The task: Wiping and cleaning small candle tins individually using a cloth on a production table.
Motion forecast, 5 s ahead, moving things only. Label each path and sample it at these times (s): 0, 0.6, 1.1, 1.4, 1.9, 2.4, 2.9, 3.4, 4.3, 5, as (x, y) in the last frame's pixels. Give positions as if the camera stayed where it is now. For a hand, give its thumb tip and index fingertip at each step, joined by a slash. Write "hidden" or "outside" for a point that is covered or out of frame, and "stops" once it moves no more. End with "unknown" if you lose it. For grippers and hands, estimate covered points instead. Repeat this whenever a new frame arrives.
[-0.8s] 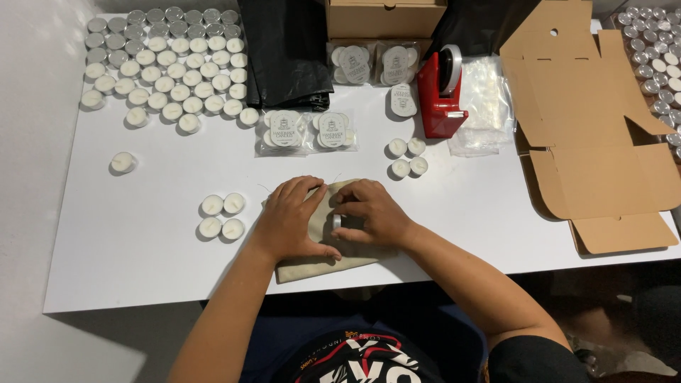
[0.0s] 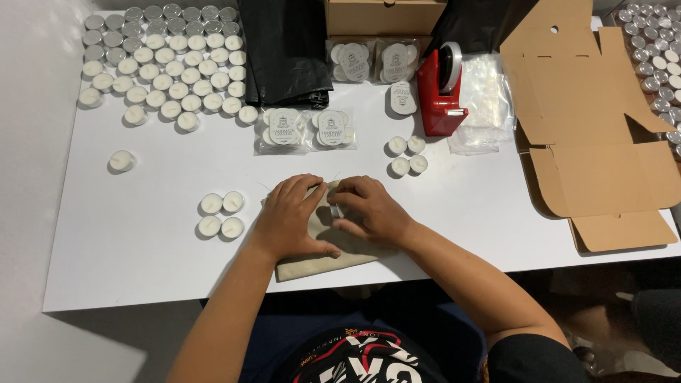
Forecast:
small silver tealight candle tin: (336, 212) (336, 210) (335, 215) (339, 229) (339, 224) (336, 217) (335, 208) (335, 210) (336, 220) (363, 199)
right hand: (333, 225)/(330, 202) (334, 220)/(332, 199) (337, 216)/(333, 203) (338, 241)/(336, 220) (336, 235)/(335, 213) (334, 230)/(332, 206) (334, 222)/(331, 198) (333, 221)/(330, 201) (334, 229)/(331, 204) (364, 211)/(359, 188)

